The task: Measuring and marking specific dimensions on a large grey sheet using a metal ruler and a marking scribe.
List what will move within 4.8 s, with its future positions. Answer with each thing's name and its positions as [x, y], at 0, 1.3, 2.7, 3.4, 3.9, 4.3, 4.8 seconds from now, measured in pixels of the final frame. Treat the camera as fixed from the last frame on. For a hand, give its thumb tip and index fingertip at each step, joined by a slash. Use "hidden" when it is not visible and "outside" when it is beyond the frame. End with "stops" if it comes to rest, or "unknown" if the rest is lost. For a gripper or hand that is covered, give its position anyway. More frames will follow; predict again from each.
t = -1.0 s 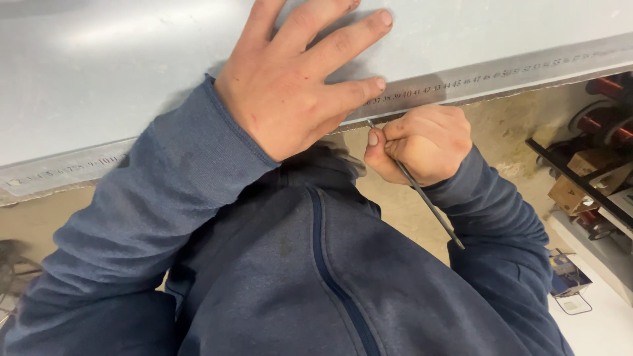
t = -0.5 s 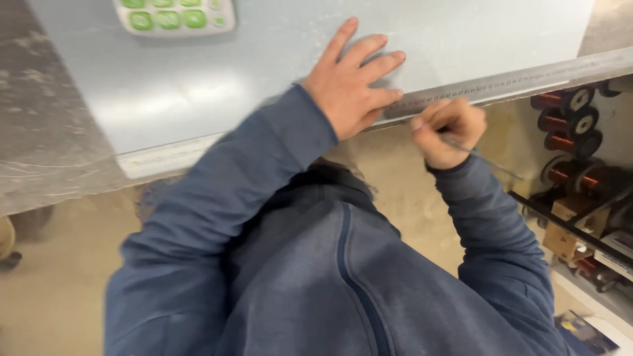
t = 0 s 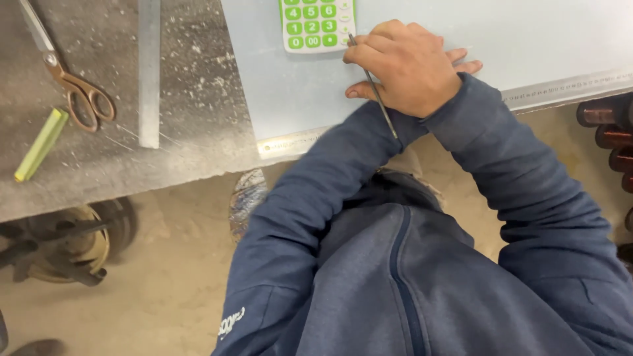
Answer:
thin metal marking scribe: [374, 87] [459, 121] [451, 123] stops
left hand: [463, 92]/[476, 59] [396, 87]/[409, 70] [390, 91]/[406, 73] [388, 92]/[404, 74] [386, 95]/[403, 74] [388, 93]/[403, 74] [383, 96]/[404, 72]
right hand: [352, 97]/[349, 58] [420, 106]/[437, 103] [417, 101]/[436, 107] stops

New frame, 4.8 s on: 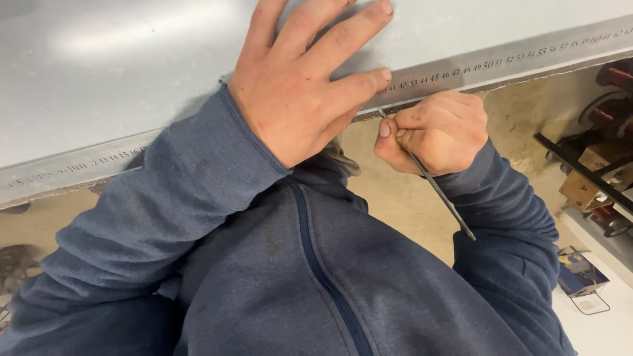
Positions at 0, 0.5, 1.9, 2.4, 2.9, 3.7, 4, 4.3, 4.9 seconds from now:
thin metal marking scribe: [426, 174] [423, 180] [295, 253] [539, 174] [469, 189] [461, 195] [458, 192] [455, 190] [452, 191]
left hand: [330, 108]/[369, 74] [335, 106]/[370, 75] [433, 172]/[483, 130] [372, 136]/[400, 112] [376, 121]/[399, 111] [375, 115]/[404, 100] [372, 117]/[402, 99] [372, 117]/[399, 100] [369, 116]/[395, 101]
right hand: [383, 117]/[412, 140] [386, 119]/[414, 143] [240, 217]/[169, 163] [447, 147]/[468, 132] [417, 148]/[446, 155] [413, 139]/[443, 156] [408, 137]/[441, 155] [405, 136]/[437, 153] [402, 136]/[436, 154]

